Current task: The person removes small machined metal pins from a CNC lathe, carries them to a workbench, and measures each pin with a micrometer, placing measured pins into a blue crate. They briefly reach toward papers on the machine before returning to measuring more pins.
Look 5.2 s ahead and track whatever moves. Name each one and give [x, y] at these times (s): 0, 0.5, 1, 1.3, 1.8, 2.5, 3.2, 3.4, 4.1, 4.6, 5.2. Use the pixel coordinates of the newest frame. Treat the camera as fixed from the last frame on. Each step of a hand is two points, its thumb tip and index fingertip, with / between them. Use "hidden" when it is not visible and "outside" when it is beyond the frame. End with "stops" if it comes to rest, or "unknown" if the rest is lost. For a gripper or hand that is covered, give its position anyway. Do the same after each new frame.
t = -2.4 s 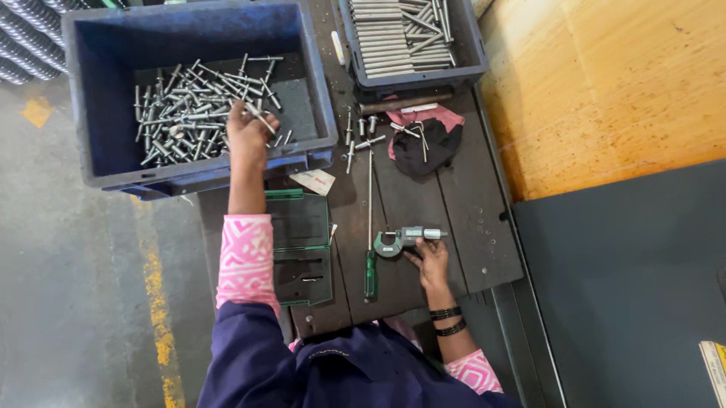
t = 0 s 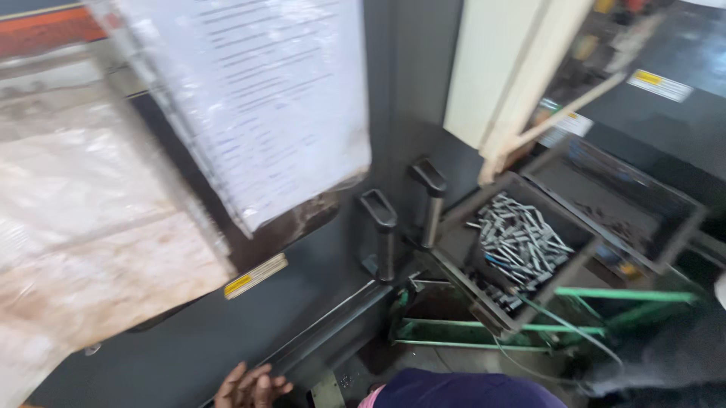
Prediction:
left hand: [259, 369]/[240, 358] outside outside outside outside outside outside outside [363, 242]/[346, 238] [377, 234]/[382, 243] [375, 245]/[380, 252]

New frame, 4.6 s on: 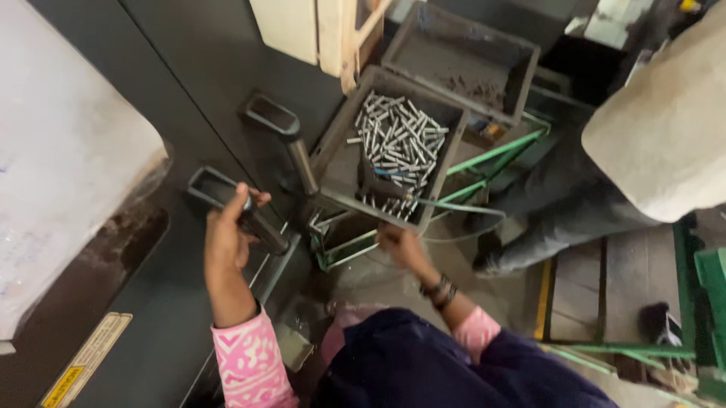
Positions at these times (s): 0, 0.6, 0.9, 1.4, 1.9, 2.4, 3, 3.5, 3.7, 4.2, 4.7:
short metal pin blank: hidden hidden [354, 125] [366, 235] [367, 337] [339, 327] [327, 333] [316, 339] [312, 340] [314, 336] [320, 334]
left hand: [241, 189]/[254, 194] [245, 201]/[256, 206] [246, 195]/[266, 203] [234, 187]/[252, 195] [231, 172]/[243, 178] [237, 181]/[252, 186] [260, 142]/[267, 141] outside outside outside outside
right hand: [371, 235]/[369, 237] [351, 135]/[352, 132] [341, 122]/[342, 124] [369, 213]/[362, 213] [352, 311]/[345, 316] [330, 320]/[322, 311] [297, 340]/[289, 335] [295, 334]/[285, 330] [293, 334]/[283, 331] [297, 331]/[287, 325] [302, 329]/[292, 323]

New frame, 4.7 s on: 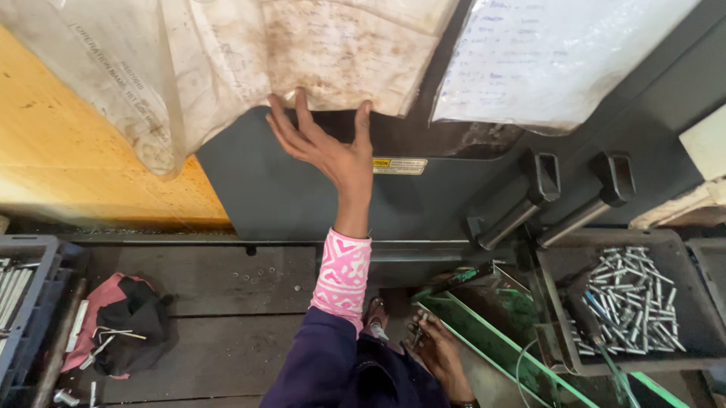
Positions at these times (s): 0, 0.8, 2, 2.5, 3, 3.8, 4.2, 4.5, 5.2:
short metal pin blank: [420, 330] [419, 338] [417, 342] [425, 348] [423, 349] [425, 359] [429, 336] [421, 297] [418, 207]
grey sliding lathe door with handle: [399, 153] [399, 153] [399, 153] [399, 153] [399, 153] [399, 153] [417, 128] [320, 131] [93, 144]
left hand: [370, 103]/[297, 91] [368, 112]/[302, 91] [511, 226]/[503, 208] [524, 185]/[517, 204] [512, 185]/[516, 197] [519, 190]/[516, 202] [521, 199]/[513, 214] [415, 212]/[415, 215] [342, 121]/[320, 109]
right hand: [418, 311]/[414, 300] [420, 320]/[413, 310] [408, 330]/[407, 317] [416, 340]/[415, 331] [423, 337]/[414, 337] [422, 341]/[418, 338] [423, 325]/[423, 315] [415, 288]/[407, 281] [416, 201]/[408, 194]

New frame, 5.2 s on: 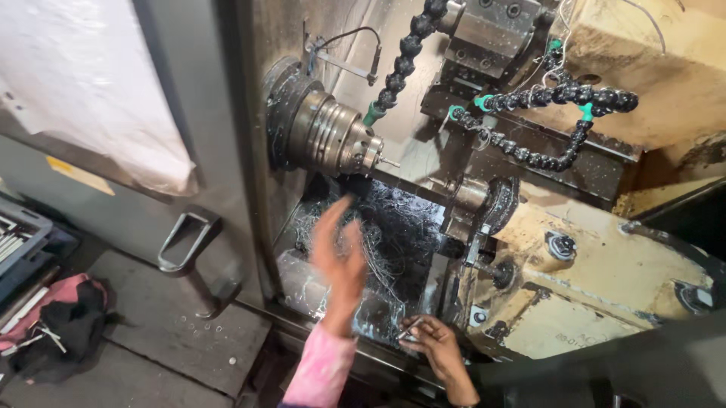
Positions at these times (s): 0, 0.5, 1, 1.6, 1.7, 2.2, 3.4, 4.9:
short metal pin blank: [410, 330] [426, 322] [424, 235] [407, 202] [403, 185] [392, 171] hidden hidden
machined metal pin with collar: [387, 162] [402, 188] [390, 229] [236, 294] [215, 294] [212, 282] [398, 393] outside
grey sliding lathe door with handle: [113, 170] [113, 170] [113, 170] [113, 170] [113, 170] [122, 183] [317, 220] [360, 199]
left hand: [351, 226]/[333, 208] [415, 190]/[414, 185] [389, 217]/[401, 217] [238, 287]/[231, 268] [216, 290]/[209, 274] [217, 290]/[220, 281] [400, 377]/[407, 372] [352, 398]/[363, 392]
right hand: [409, 323]/[405, 311] [428, 316]/[423, 305] [406, 235]/[402, 229] [400, 199]/[401, 192] [409, 177]/[408, 171] [382, 167]/[385, 159] outside outside

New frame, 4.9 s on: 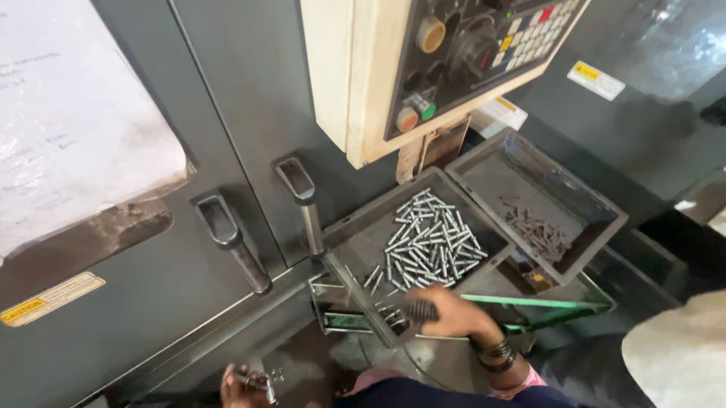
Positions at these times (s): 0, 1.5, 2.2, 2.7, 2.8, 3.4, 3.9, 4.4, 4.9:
machined metal pin with collar: [261, 384] outside outside outside outside outside outside outside outside
left hand: [216, 356]/[223, 342] outside outside outside outside outside outside outside outside
right hand: [416, 334]/[400, 309] [354, 271]/[352, 244] outside outside outside outside outside outside outside

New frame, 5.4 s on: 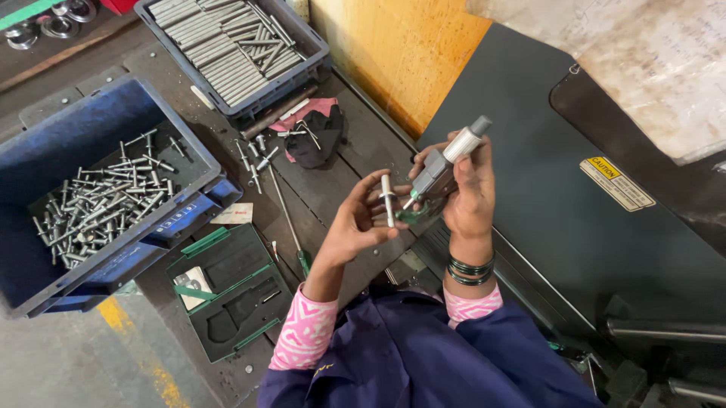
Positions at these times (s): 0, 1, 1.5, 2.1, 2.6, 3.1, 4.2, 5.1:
green and grey micrometer: [437, 173] [430, 177] [424, 174] [438, 176] [445, 178] [442, 182] [347, 224] [339, 222]
machined metal pin with collar: [388, 199] [398, 207] [393, 203] [383, 203] [387, 205] [386, 207] [329, 338] [290, 355]
left hand: [394, 233]/[387, 170] [402, 240]/[396, 178] [400, 232]/[394, 177] [394, 221]/[373, 184] [398, 221]/[374, 189] [398, 221]/[375, 193] [329, 332]/[305, 322] [293, 345]/[287, 325]
right hand: [464, 162]/[456, 138] [451, 168]/[441, 148] [448, 161]/[437, 142] [460, 163]/[455, 143] [477, 163]/[461, 145] [479, 171]/[462, 147] [327, 208]/[332, 193] [338, 241]/[342, 231]

